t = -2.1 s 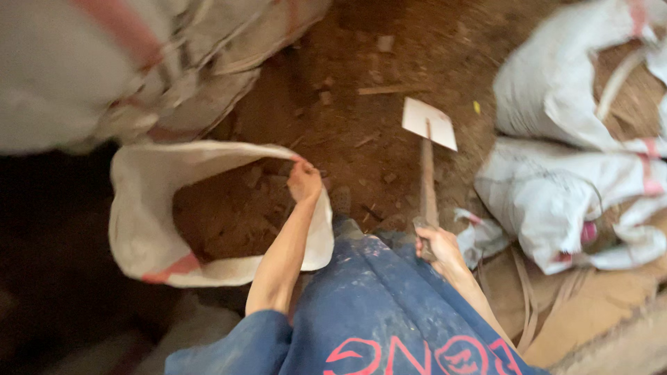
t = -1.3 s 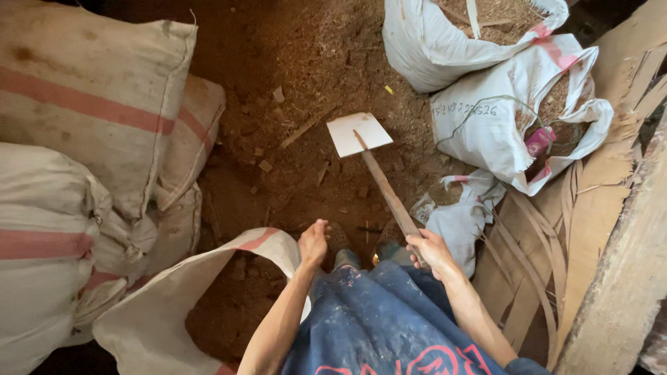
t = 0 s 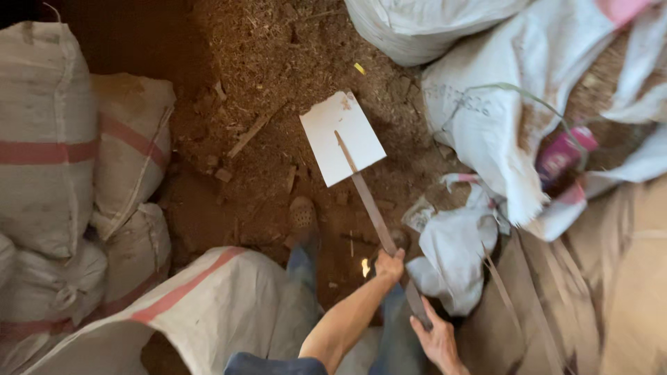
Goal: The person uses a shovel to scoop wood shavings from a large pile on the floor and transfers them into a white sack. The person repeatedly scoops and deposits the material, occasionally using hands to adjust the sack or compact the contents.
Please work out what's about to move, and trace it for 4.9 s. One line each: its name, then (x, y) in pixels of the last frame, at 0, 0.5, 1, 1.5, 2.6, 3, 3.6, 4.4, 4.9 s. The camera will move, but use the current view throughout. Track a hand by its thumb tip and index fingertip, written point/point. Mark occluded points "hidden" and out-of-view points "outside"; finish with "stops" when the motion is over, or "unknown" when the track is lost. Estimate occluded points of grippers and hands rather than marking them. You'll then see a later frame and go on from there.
shovel with white blade and wooden handle: (357, 179) (334, 151) (327, 132) (329, 143) (314, 157) (286, 190) (198, 226) (336, 185) (361, 163)
open white sack with red stripes: (177, 328) (177, 328) (177, 328) (177, 328) (177, 328) (165, 275) (206, 234) (213, 286) (270, 253)
left hand: (402, 250)/(388, 251) (365, 208)/(360, 208) (350, 186)/(349, 186) (339, 222)/(339, 216) (267, 252)/(256, 248) (185, 318)/(174, 334) (221, 288)/(202, 299) (270, 255)/(262, 252) (400, 212)/(410, 220)
right hand: (414, 319)/(425, 298) (369, 257)/(379, 242) (353, 203)/(364, 187) (335, 170)/(342, 161) (336, 182)/(338, 172) (313, 212)/(314, 200) (226, 212)/(224, 201) (361, 223)/(369, 209) (397, 212)/(399, 203)

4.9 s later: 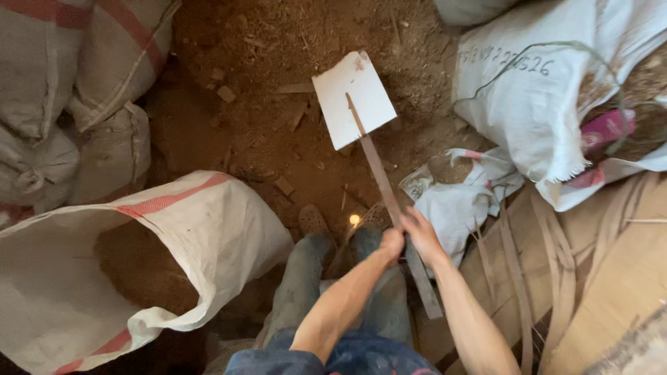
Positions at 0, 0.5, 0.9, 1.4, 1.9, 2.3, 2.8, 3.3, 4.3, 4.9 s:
shovel with white blade and wooden handle: (368, 144) (338, 135) (321, 107) (319, 110) (322, 107) (332, 109) (324, 123) (262, 144) (125, 135) (343, 150)
open white sack with red stripes: (141, 269) (141, 269) (141, 269) (141, 269) (141, 269) (141, 269) (141, 269) (80, 229) (123, 212) (152, 257)
left hand: (405, 218)/(413, 230) (370, 206)/(378, 223) (349, 167)/(339, 179) (330, 158)/(330, 158) (322, 166)/(321, 162) (308, 183)/(305, 179) (223, 250)/(220, 248) (106, 248)/(111, 282) (99, 324)/(84, 333) (368, 243)/(363, 236)
right hand: (403, 219)/(406, 206) (381, 250)/(388, 237) (352, 197)/(357, 192) (334, 132)/(341, 125) (322, 118)/(332, 118) (340, 135)/(353, 126) (340, 147)/(350, 132) (289, 162)/(295, 146) (196, 137)/(188, 98) (353, 191)/(359, 190)

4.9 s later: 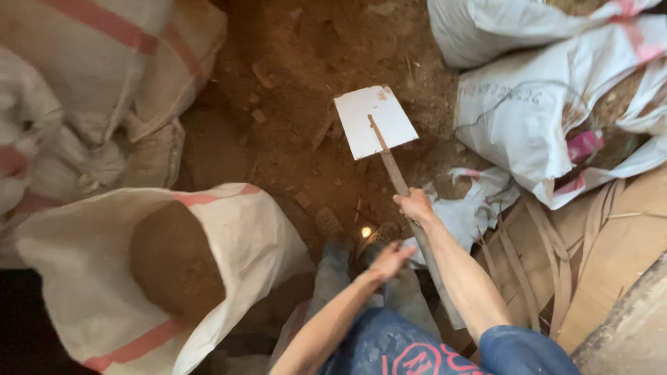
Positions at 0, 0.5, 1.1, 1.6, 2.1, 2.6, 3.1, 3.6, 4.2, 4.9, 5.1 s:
shovel with white blade and wooden handle: (387, 156) (407, 164) (393, 224) (361, 208) (319, 179) (319, 156) (324, 149) (322, 138) (331, 149) (338, 144) (328, 143)
left hand: (414, 248)/(405, 242) (426, 240)/(430, 253) (409, 262)/(403, 266) (385, 251)/(379, 250) (341, 230)/(328, 226) (331, 202)/(318, 198) (336, 172)/(322, 170) (318, 184)/(325, 183) (315, 202)/(316, 202) (272, 232)/(271, 227) (216, 271)/(213, 270)
right hand: (395, 197)/(399, 196) (431, 310)/(438, 298) (422, 323)/(426, 322) (396, 303)/(401, 304) (345, 273)/(350, 276) (327, 250)/(334, 253) (332, 218)/(336, 218) (319, 153)/(327, 160) (331, 164)/(339, 161) (350, 170)/(356, 162) (344, 169)/(352, 157)

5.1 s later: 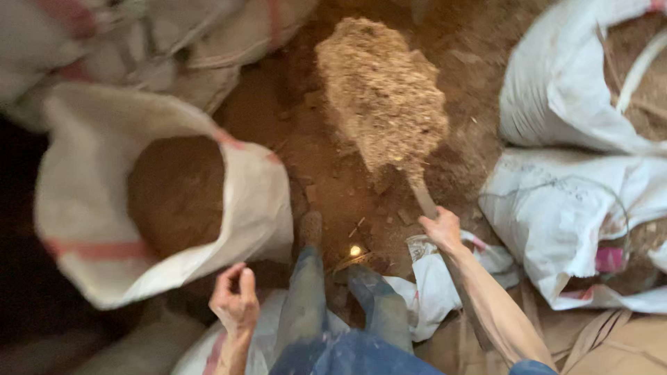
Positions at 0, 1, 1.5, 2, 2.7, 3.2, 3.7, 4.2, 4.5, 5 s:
shovel with white blade and wooden handle: (416, 181) (310, 142) (325, 103) (401, 225) (374, 260) (359, 247) (365, 238) (355, 214) (351, 204) (347, 204)
open white sack with red stripes: (167, 198) (174, 145) (180, 152) (168, 229) stops
left hand: (245, 271)/(241, 267) (186, 223)/(143, 216) (201, 232)/(158, 228) (275, 233)/(266, 221) (374, 301)/(367, 296) (368, 286)/(362, 279) (373, 280)/(368, 272) (362, 262)/(353, 249) (353, 247)/(345, 233) (348, 224)/(340, 217)
right hand: (422, 218)/(433, 208) (337, 154)/(347, 145) (413, 120)/(419, 103) (409, 270)/(423, 276) (394, 338)/(395, 339) (371, 323)/(369, 325) (374, 317)/(373, 318) (359, 284)/(360, 287) (350, 266)/(351, 271) (342, 237)/(347, 241)

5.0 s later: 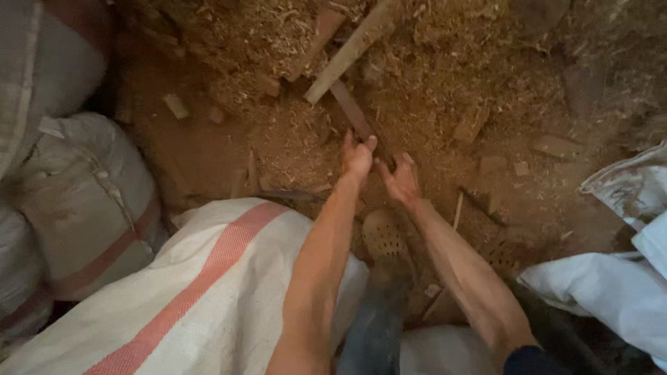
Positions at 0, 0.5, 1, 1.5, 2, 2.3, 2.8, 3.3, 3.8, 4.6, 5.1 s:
shovel with white blade and wooden handle: (344, 98) (347, 74) (335, 5) hidden hidden hidden outside hidden (294, 265) (385, 235) (374, 194)
open white sack with red stripes: (198, 297) (198, 297) (198, 297) (198, 297) outside outside outside outside (133, 295) stops
left hand: (370, 137)/(349, 131) (389, 118)/(363, 111) (483, 146)/(420, 79) outside/(513, 331) outside outside outside outside outside/(289, 366) (420, 281)/(403, 273) (407, 240)/(403, 230)
right hand: (379, 165)/(393, 158) (402, 156)/(419, 162) outside unknown

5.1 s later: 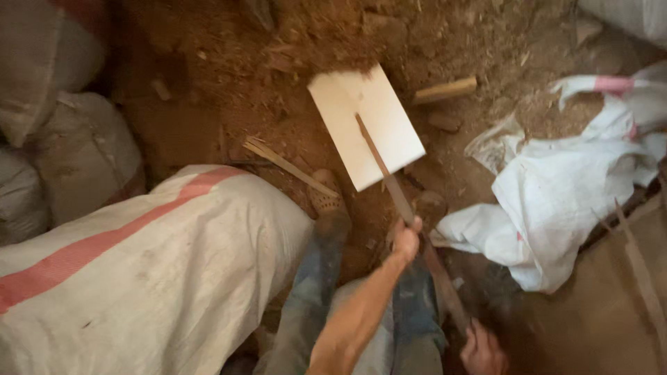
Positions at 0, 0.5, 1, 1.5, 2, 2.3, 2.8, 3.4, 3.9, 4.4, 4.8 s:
shovel with white blade and wooden handle: (390, 181) (370, 162) (328, 93) (315, 73) (311, 73) (304, 57) (316, 67) (313, 76) (235, 97) (49, 179) outside
open white sack with red stripes: (151, 276) (151, 276) (151, 276) (151, 276) (151, 276) (151, 276) (151, 276) (151, 276) (151, 276) (103, 215) (102, 203)
left hand: (419, 217)/(414, 212) (393, 200)/(387, 197) (357, 130)/(338, 128) (360, 154)/(344, 142) (341, 169)/(337, 163) (387, 185)/(371, 180) (377, 188)/(378, 186) (285, 223)/(282, 213) outside outside outside
right hand: (469, 323)/(473, 314) (433, 316)/(441, 299) (393, 236)/(399, 223) (372, 186)/(378, 179) (339, 133)/(358, 132) (307, 97)/(333, 85) (301, 65)/(330, 64) (305, 93)/(337, 78) (227, 138)/(279, 85) (39, 220)/(100, 157) outside

